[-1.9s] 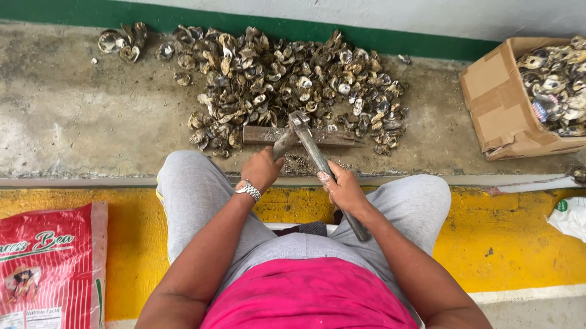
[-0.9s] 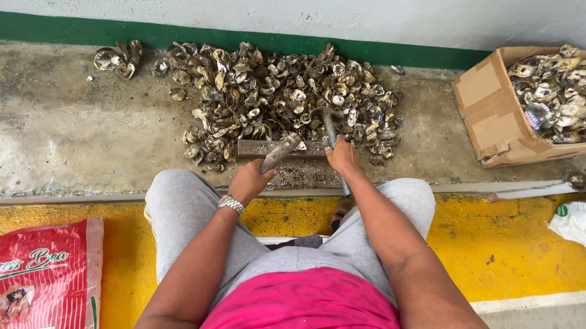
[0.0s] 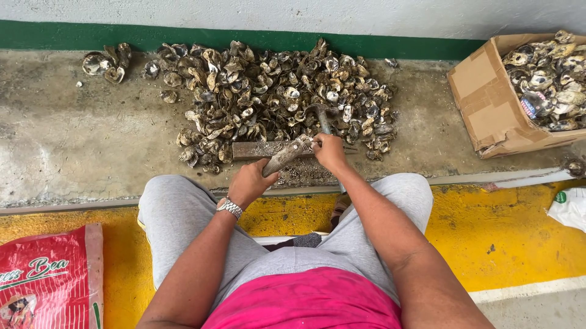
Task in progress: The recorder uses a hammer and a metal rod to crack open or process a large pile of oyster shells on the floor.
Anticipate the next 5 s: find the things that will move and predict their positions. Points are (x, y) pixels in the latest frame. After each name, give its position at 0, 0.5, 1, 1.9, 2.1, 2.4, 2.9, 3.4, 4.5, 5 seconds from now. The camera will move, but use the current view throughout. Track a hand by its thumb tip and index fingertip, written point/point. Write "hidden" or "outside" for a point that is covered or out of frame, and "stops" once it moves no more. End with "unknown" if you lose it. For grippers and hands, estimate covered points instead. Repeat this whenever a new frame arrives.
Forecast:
short grey punch rod: (285, 156) (270, 141) (276, 142) (276, 145) (272, 159) (272, 157) (271, 153) (270, 148) (283, 138) (263, 140)
pale oyster shell: (309, 143) (354, 101) hidden hidden hidden hidden hidden hidden hidden hidden
small white oyster shell: hidden hidden (348, 113) (290, 124) (238, 121) (216, 106) hidden hidden hidden hidden
cream oyster shell: hidden hidden hidden hidden hidden hidden hidden hidden (216, 122) (299, 140)
left hand: (279, 177)/(267, 163) (269, 160)/(259, 156) (273, 162)/(263, 160) (276, 167)/(266, 166) (274, 169)/(267, 164) (278, 172)/(267, 172) (275, 168)/(266, 168) (272, 166)/(262, 161) (271, 166)/(266, 169) (263, 168)/(254, 163)
right hand: (314, 149)/(313, 143) (369, 106)/(367, 100) (350, 113)/(347, 107) (289, 122)/(286, 114) (238, 119)/(236, 115) (221, 111)/(220, 112) (218, 85)/(208, 76) (233, 83)/(233, 85) (223, 129)/(219, 119) (305, 137)/(302, 131)

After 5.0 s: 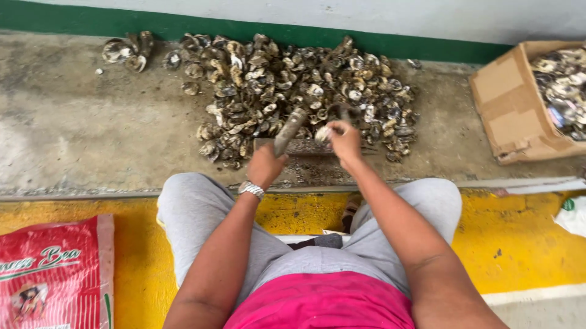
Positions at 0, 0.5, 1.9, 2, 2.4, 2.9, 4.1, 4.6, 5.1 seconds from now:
metal-handled hammer: (346, 119) (346, 119) (347, 165) (348, 171) (353, 167) (350, 180) (353, 136) (362, 138) (374, 121)
short grey punch rod: (287, 133) (291, 143) (297, 139) (295, 141) (299, 137) (296, 143) (297, 134) (302, 138) (303, 136)
cream oyster shell: (323, 134) (317, 140) (331, 145) (331, 145) (331, 145) (331, 145) (331, 145) (331, 145) (343, 130)
right hand: (330, 132)/(327, 125) (315, 154)/(317, 144) (341, 177)/(337, 178) (341, 180)/(336, 182) (344, 178)/(340, 182) (340, 184)/(335, 182) (337, 138)/(347, 133) (335, 133)/(345, 121) (325, 132)/(323, 120)

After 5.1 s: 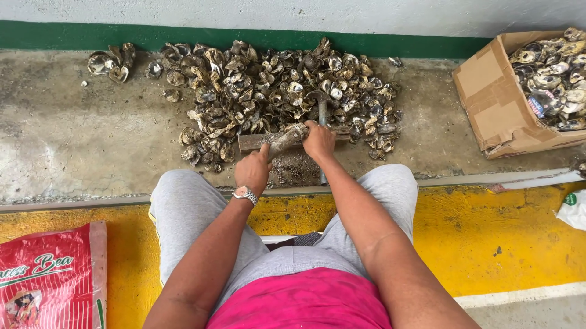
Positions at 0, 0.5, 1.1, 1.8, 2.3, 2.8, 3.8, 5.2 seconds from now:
short grey punch rod: (283, 143) (290, 139) (304, 138) (307, 138) (278, 124) (293, 133) (265, 127) (264, 131)
cream oyster shell: (299, 132) (307, 117) (319, 104) (328, 104) (347, 109) hidden hidden hidden
dark mottled oyster shell: hidden hidden hidden hidden hidden hidden (271, 79) (241, 70)
left hand: (272, 163)/(263, 153) (279, 163)/(273, 150) (294, 162)/(287, 147) (297, 159)/(290, 147) (282, 148)/(272, 139) (289, 155)/(281, 148) (277, 145)/(273, 147) (276, 150)/(271, 150)
right hand: (308, 137)/(306, 127) (313, 124)/(316, 123) (329, 122)/(328, 125) (335, 119)/(332, 125) (357, 121)/(354, 119) (383, 100)/(384, 96) (272, 81)/(274, 75) (255, 73)/(250, 66)

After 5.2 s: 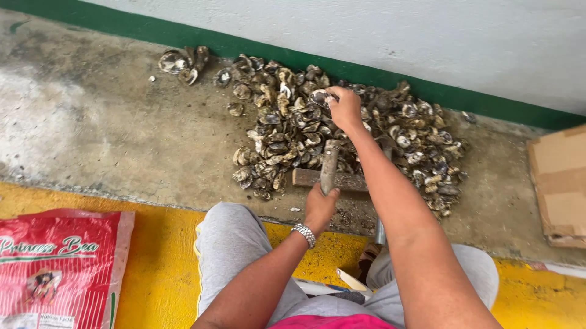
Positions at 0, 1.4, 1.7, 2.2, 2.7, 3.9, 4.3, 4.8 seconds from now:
metal-handled hammer: (380, 224) (402, 176) (391, 212) (376, 213) (375, 211) (373, 224) (402, 179) (389, 176)
short grey punch rod: (329, 166) (335, 174) (337, 176) (335, 181) (335, 181) (332, 186) (340, 178) (346, 169)
dark mottled oyster shell: (320, 98) (360, 182) (360, 182) hidden hidden hidden (366, 182) (383, 167)
left hand: (339, 190)/(330, 187) (324, 200)/(317, 193) (325, 202)/(318, 193) (330, 205)/(320, 195) (330, 203)/(321, 191) (330, 205)/(321, 194) (331, 203)/(320, 184) (332, 194)/(326, 178)
right hand: (331, 102)/(327, 92) (397, 185)/(400, 170) (388, 225)/(387, 207) (377, 233)/(382, 209) (373, 234)/(373, 214) (375, 237)/(377, 213) (398, 194)/(401, 186) (387, 173)/(397, 163)

